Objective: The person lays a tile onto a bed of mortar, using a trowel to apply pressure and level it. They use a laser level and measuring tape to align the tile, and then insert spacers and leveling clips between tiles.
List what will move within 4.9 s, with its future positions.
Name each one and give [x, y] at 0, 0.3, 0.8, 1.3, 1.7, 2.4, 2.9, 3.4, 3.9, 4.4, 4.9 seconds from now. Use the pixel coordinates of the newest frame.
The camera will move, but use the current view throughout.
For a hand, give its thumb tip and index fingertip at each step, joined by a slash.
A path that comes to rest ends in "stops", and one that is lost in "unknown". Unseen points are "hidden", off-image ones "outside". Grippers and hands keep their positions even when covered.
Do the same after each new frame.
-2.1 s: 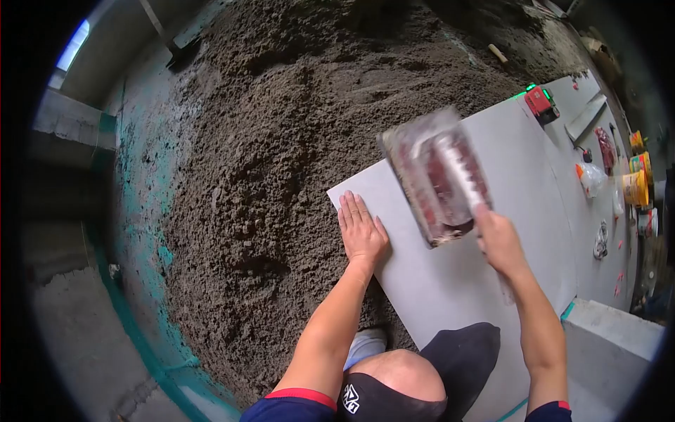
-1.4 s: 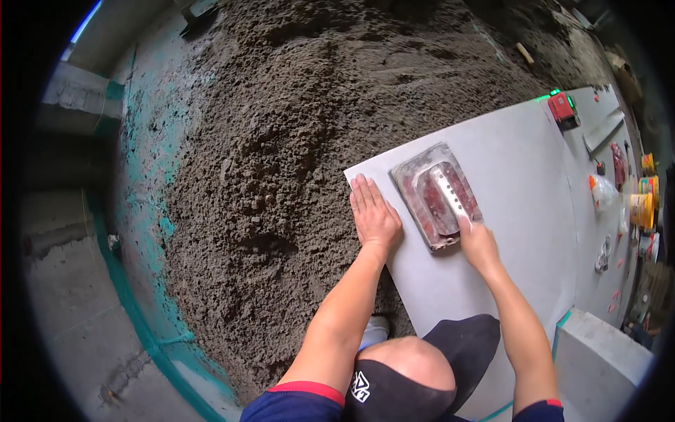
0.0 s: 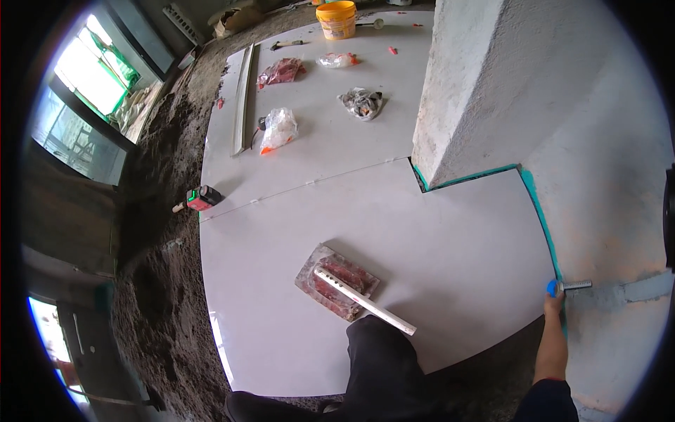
blue-taped cup with upright ruler: [554, 288] [554, 288] [392, 279] [272, 393] [235, 389] [238, 385] [238, 385] [225, 307] [210, 233] stops
left hand: [265, 402]/[252, 403] outside [259, 393]/[250, 384] [281, 395]/[268, 380] [248, 388]/[226, 389] [259, 399]/[238, 406] [259, 392]/[236, 401] [240, 308]/[222, 309] [221, 237]/[205, 241] stops
right hand: [548, 294]/[562, 291] [544, 290]/[556, 282] [397, 293]/[397, 290] [288, 393]/[282, 374] [288, 324]/[286, 305] [284, 325]/[283, 305] [286, 326]/[287, 306] [269, 294]/[269, 271] [257, 275]/[264, 258] [261, 279]/[266, 263] [263, 277]/[266, 264]

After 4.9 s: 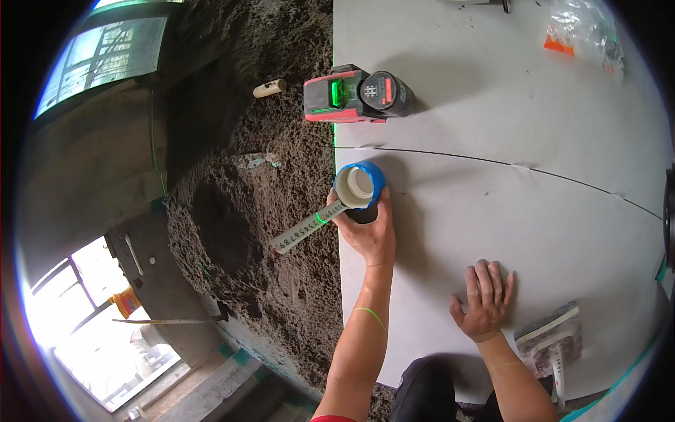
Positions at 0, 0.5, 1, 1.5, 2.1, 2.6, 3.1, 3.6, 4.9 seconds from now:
red rubber tile beater with white handle: [551, 342] [551, 342] [551, 342] [551, 342] [551, 342] [551, 342] [551, 342] [551, 342] [559, 317]
blue-taped cup with upright ruler: [359, 185] [459, 240] [459, 240] [465, 237] [511, 95] [574, 124] [664, 188] [669, 199] [669, 199]
left hand: [382, 192]/[334, 189] [365, 185]/[348, 149] [379, 177]/[348, 144] [379, 178]/[351, 146] [372, 176]/[346, 143] [359, 168]/[341, 141] unknown
right hand: [458, 296]/[471, 270] [460, 293]/[472, 269] [470, 286]/[496, 245] [474, 257]/[452, 218] [480, 108]/[531, 84] [562, 135]/[592, 120] [657, 177]/[669, 198] [643, 235]/[658, 234] [560, 360]/[564, 359]

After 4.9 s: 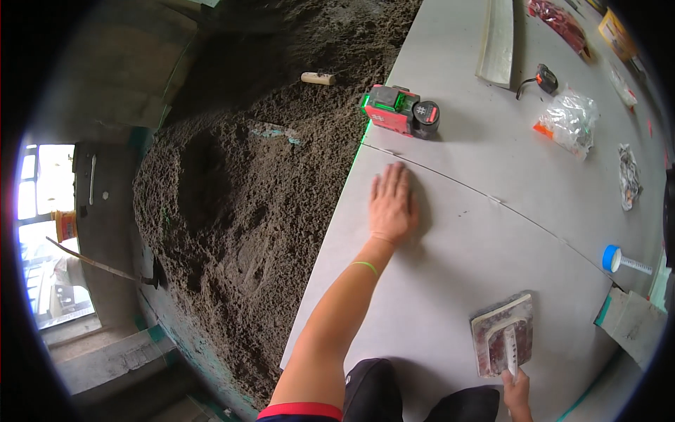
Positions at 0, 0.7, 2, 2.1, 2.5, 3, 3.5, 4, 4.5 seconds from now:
red rubber tile beater with white handle: [503, 335] [504, 336] [498, 333] [500, 332] [513, 343] outside outside [531, 419] [519, 419]
left hand: [415, 195]/[405, 166] [354, 151]/[358, 143] [402, 268]/[382, 247] [420, 299]/[395, 277] [418, 356]/[398, 326] [367, 342]/[345, 314] [399, 361]/[381, 343] [395, 358]/[378, 344] [390, 359]/[373, 346]
right hand: [505, 371]/[507, 375] [505, 370]/[507, 375] [492, 367]/[492, 375] [493, 367]/[491, 373] [507, 375]/[498, 371] outside outside outside outside

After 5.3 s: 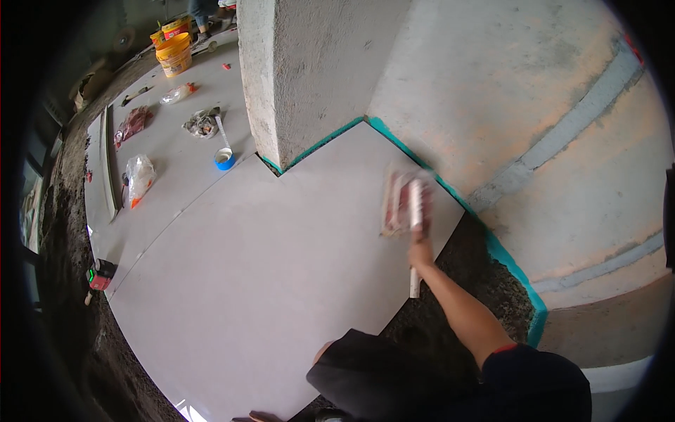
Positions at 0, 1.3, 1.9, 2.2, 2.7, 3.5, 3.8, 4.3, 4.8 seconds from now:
red rubber tile beater with white handle: [408, 203] [311, 288] [249, 331] [323, 256] [375, 217] [342, 276] [378, 227] [285, 281] [245, 314]
left hand: [241, 391]/[219, 397] [256, 410]/[236, 420] stops
right hand: [417, 222]/[412, 237] [350, 292]/[359, 293] [288, 310]/[311, 318] [356, 277]/[365, 292] [426, 244]/[420, 267] [375, 286]/[386, 300] [428, 249]/[429, 269] [351, 284]/[366, 297] [307, 314]/[325, 314]

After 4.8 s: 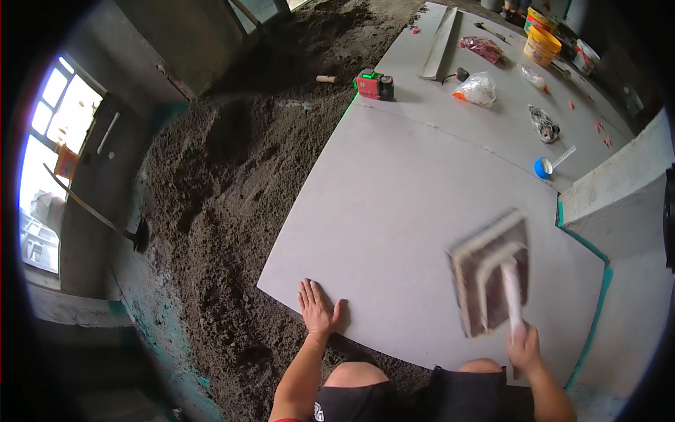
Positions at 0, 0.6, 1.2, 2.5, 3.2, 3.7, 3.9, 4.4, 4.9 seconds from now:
red rubber tile beater with white handle: [491, 274] [424, 277] [368, 243] [415, 232] stops
left hand: [341, 301]/[310, 283] [343, 301]/[313, 283] [343, 303]/[315, 286] [317, 251]/[290, 243] [323, 265]/[299, 259] stops
right hand: [508, 325]/[503, 335] [460, 304]/[471, 312] [397, 258]/[416, 267] [449, 236]/[467, 254] [364, 102]/[361, 103] [369, 100]/[363, 103] [366, 98]/[360, 101] [364, 101]/[359, 104] [379, 138]/[381, 134]

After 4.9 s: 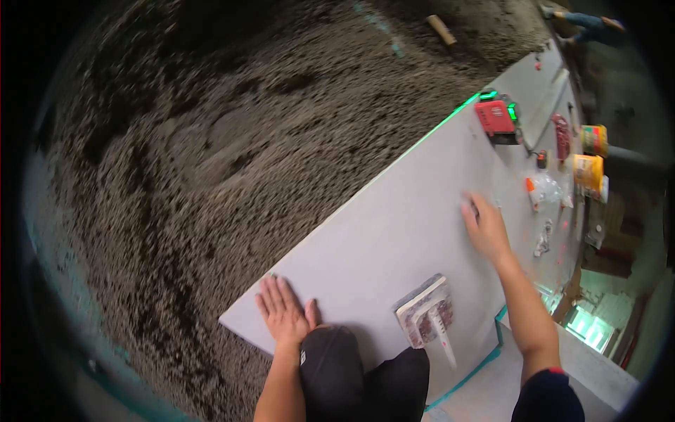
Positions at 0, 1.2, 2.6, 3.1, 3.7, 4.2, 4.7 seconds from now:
red rubber tile beater with white handle: [426, 312] [430, 319] [445, 371] [444, 388] [451, 385] [426, 372] [440, 359]
left hand: [310, 301]/[277, 279] [315, 333]/[305, 291] [393, 344]/[390, 335] [399, 341]/[397, 333] [403, 340]/[402, 331] [391, 338]/[389, 328] [352, 344]/[332, 333]
right hand: [469, 208]/[469, 195] [430, 345]/[425, 345] [437, 387]/[422, 389] [437, 403]/[423, 402] [445, 397]/[429, 400] [418, 399]/[405, 399] [438, 380]/[427, 380]

